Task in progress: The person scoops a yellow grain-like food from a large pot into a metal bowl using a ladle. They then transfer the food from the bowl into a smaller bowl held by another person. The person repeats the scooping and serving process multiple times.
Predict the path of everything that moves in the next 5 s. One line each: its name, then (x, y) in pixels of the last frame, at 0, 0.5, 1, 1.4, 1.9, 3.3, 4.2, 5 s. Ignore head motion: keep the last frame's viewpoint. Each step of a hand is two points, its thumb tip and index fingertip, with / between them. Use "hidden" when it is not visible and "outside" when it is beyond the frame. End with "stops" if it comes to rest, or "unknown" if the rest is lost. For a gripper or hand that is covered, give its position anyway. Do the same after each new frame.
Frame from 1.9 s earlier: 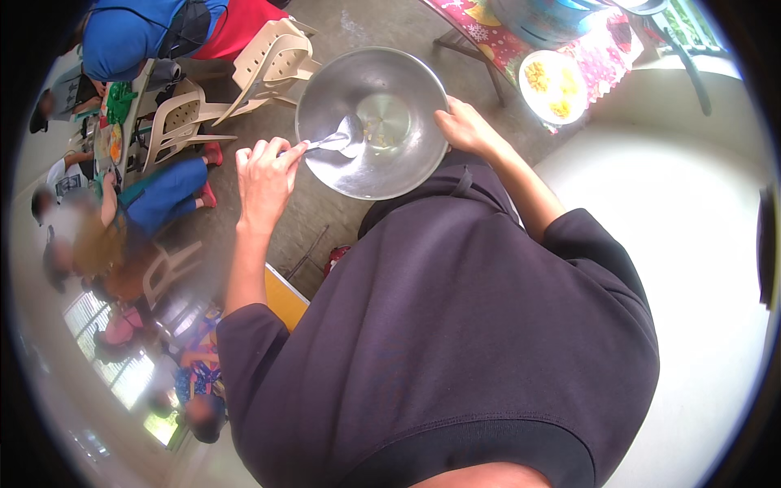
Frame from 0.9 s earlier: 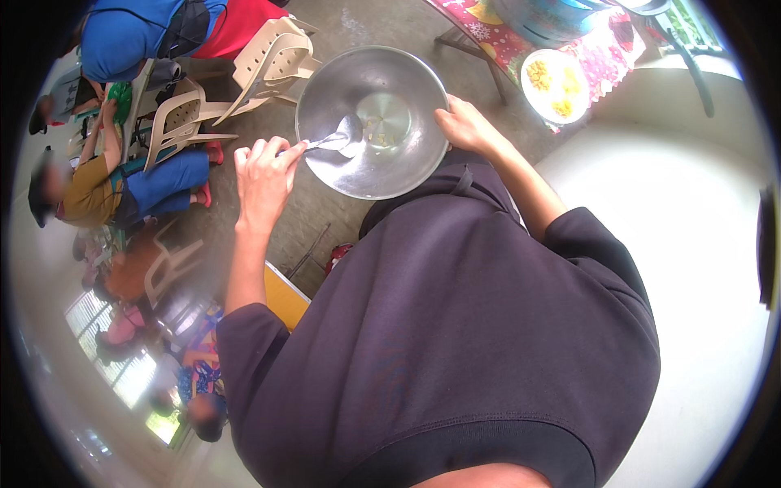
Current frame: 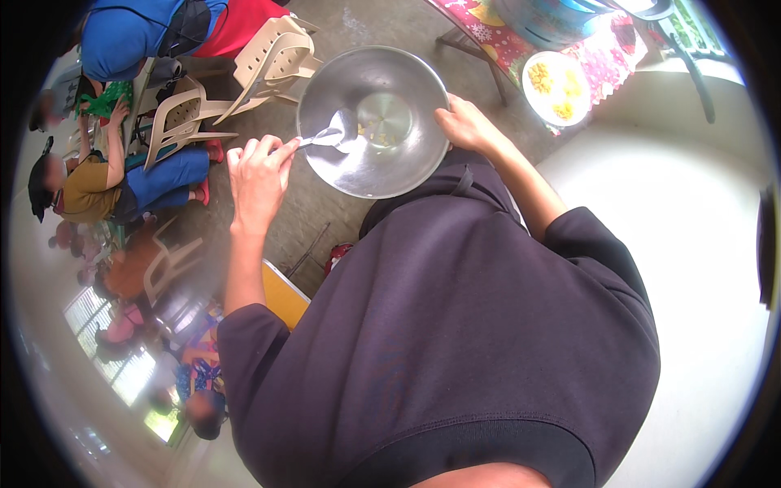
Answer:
large steel mixing bowl: (372, 122) (372, 122) (375, 102) (377, 98) stops
metal ladle: (326, 135) (339, 144) (340, 138) (352, 135) hidden (355, 125) (334, 115) (342, 108)
left hand: (293, 155)/(299, 142) (305, 159)/(311, 145) (323, 180)/(321, 160) (342, 182)/(338, 160) unknown
right hand: (438, 111)/(431, 105) (439, 112)/(431, 108) (430, 123)/(437, 106) (430, 126)/(434, 98) (429, 126)/(433, 97) (426, 123)/(432, 90) stops

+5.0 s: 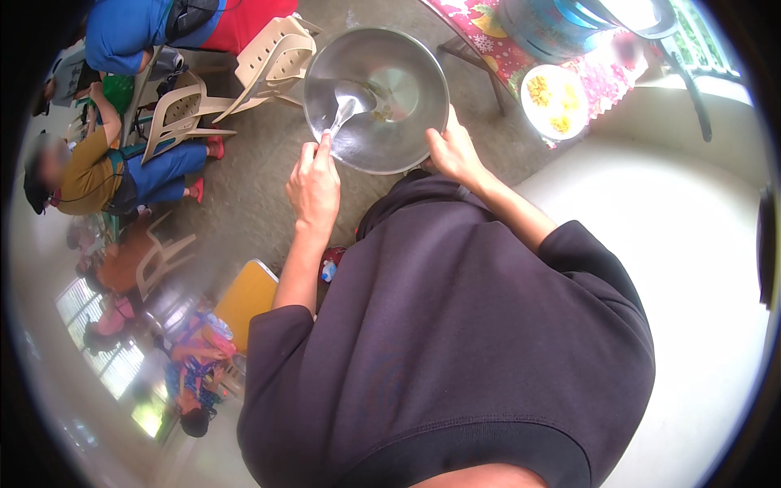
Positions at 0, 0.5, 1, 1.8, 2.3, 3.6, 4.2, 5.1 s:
large steel mixing bowl: (376, 100) (380, 115) (389, 109) (396, 99) (398, 89) (508, 60) (516, 48) (531, 48)
metal ladle: (343, 115) (349, 127) (331, 129) (349, 118) (356, 106) (457, 47) outside outside
left hand: (327, 156)/(327, 136) (339, 161)/(339, 143) (321, 161)/(319, 144) (334, 158)/(331, 140) (338, 151)/(337, 133) (426, 72)/(426, 82) outside outside
right hand: (428, 130)/(436, 100) (432, 140)/(441, 109) (442, 132)/(443, 111) (446, 121)/(446, 97) (450, 112)/(449, 92) (520, 104)/(518, 95) (522, 87)/(518, 83) (530, 86)/(526, 78)

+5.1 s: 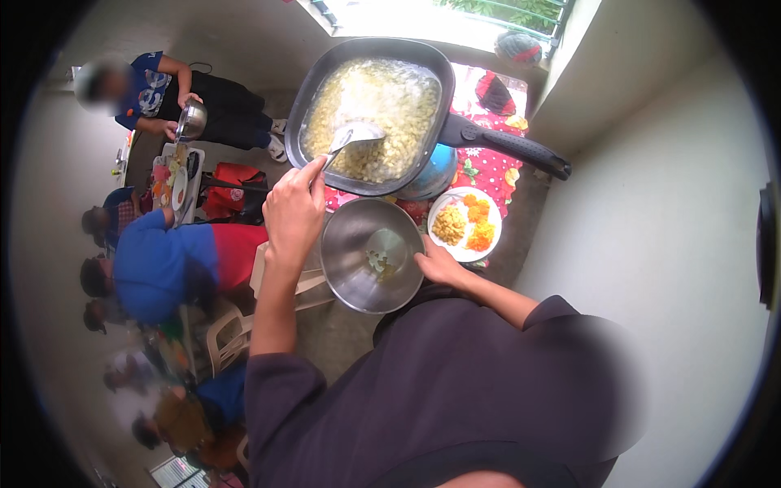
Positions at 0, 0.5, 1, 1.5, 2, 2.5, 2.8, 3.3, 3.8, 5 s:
large steel mixing bowl: (373, 256) (365, 258) (370, 261) (363, 264) (338, 284) (483, 215) (508, 149) (495, 126) stops
metal ladle: (343, 142) (342, 122) (346, 161) (312, 257) (337, 273) (390, 274) (394, 279) (393, 282) (377, 269) (337, 239)
left hand: (321, 174)/(323, 158) (328, 154)/(329, 139) (331, 204)/(325, 186) (309, 297)/(310, 285) (325, 299)/(324, 289) (365, 293)/(370, 289) (376, 303)/(377, 299) (382, 308)/(383, 306) (365, 295)/(367, 295) (326, 265)/(334, 263)
right hand: (416, 253)/(419, 239) (418, 254)/(419, 239) (427, 256)/(423, 243) (427, 268)/(431, 251) (412, 289)/(418, 282) (512, 240)/(506, 245) (520, 168)/(518, 175) (502, 144)/(500, 155) (458, 236)/(464, 245) (362, 268)/(364, 267)

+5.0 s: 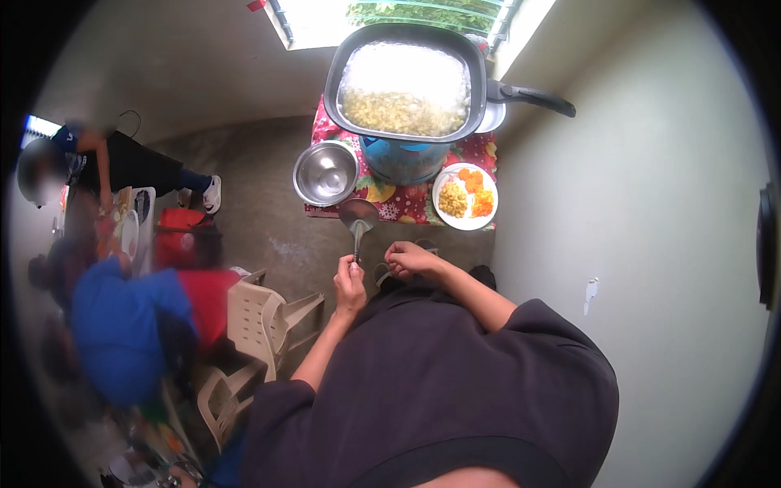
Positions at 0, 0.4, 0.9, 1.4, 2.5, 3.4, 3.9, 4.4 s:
metal ladle: (358, 231) (366, 228) (372, 221) (333, 171) (391, 74) (354, 92) (416, 64) (445, 84)
left hand: (353, 262)/(357, 260) (368, 260)/(379, 259) (385, 254)/(390, 247) (347, 219)/(336, 206) (362, 100)/(364, 87) (335, 121)/(326, 111) (391, 77)/(388, 69) (426, 96)/(422, 90)
right hand: (386, 258)/(385, 259) (369, 261)/(358, 256) (388, 253)/(376, 251) (398, 251)/(390, 258) (406, 248)/(400, 256) (400, 256)/(395, 261) stops

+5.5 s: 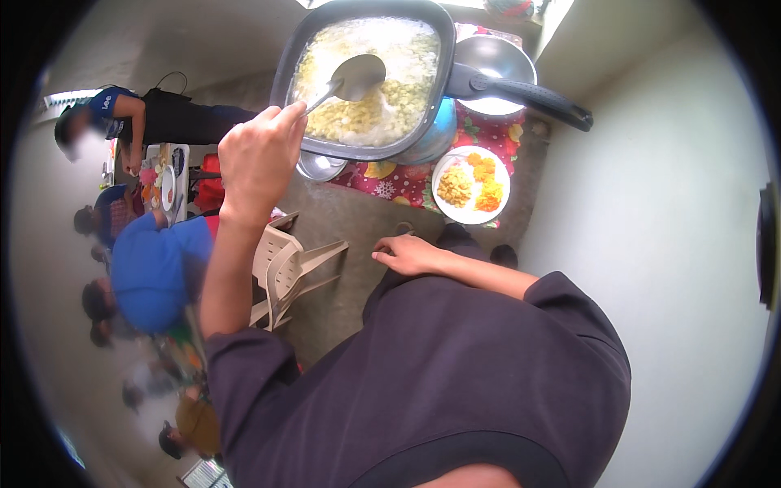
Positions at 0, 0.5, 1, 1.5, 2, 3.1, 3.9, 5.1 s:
metal ladle: (336, 88) (333, 114) (336, 122) (342, 126) (349, 130) (356, 145) (342, 112) (354, 114)
left hand: (300, 121)/(300, 109) (294, 133)/(292, 125) (292, 143)/(291, 133) (299, 156)/(300, 144) (301, 164)/(305, 148) (307, 191)/(308, 171) (299, 134)/(295, 123) (309, 129)/(302, 122)
right hand: (374, 256)/(380, 252) (372, 258)/(378, 255) (371, 258)/(377, 254) (373, 259)/(378, 252) (377, 259)/(383, 250) (379, 257)/(385, 247) (394, 256)/(400, 247) (384, 254)/(389, 245)

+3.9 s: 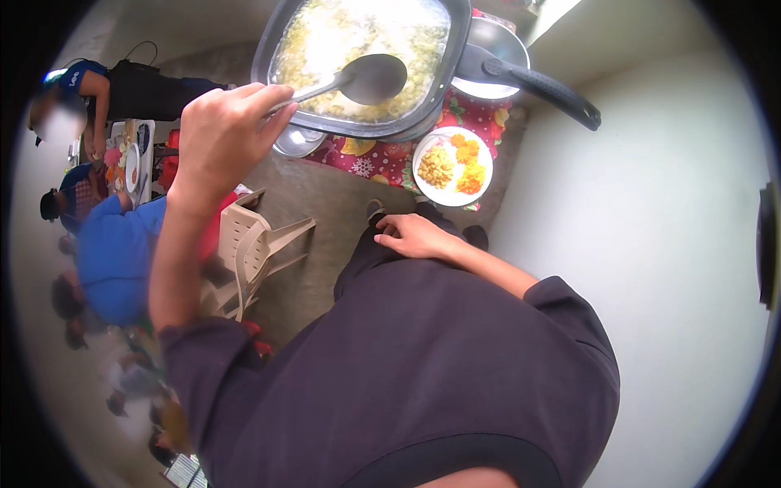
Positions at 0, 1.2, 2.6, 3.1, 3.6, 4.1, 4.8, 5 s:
metal ladle: (340, 82) (350, 85) (292, 50) (297, 41) (352, 77) (342, 105) stops
left hand: (288, 104)/(285, 92) (298, 99)/(290, 92) (253, 90)/(246, 76) (265, 67)/(259, 62) (300, 94)/(295, 92) (291, 134)/(289, 124) (300, 160)/(304, 138) (297, 150)/(297, 132)
right hand: (377, 239)/(381, 228) (364, 236)/(369, 226) (364, 236)/(367, 224) (363, 235)/(366, 224) stops

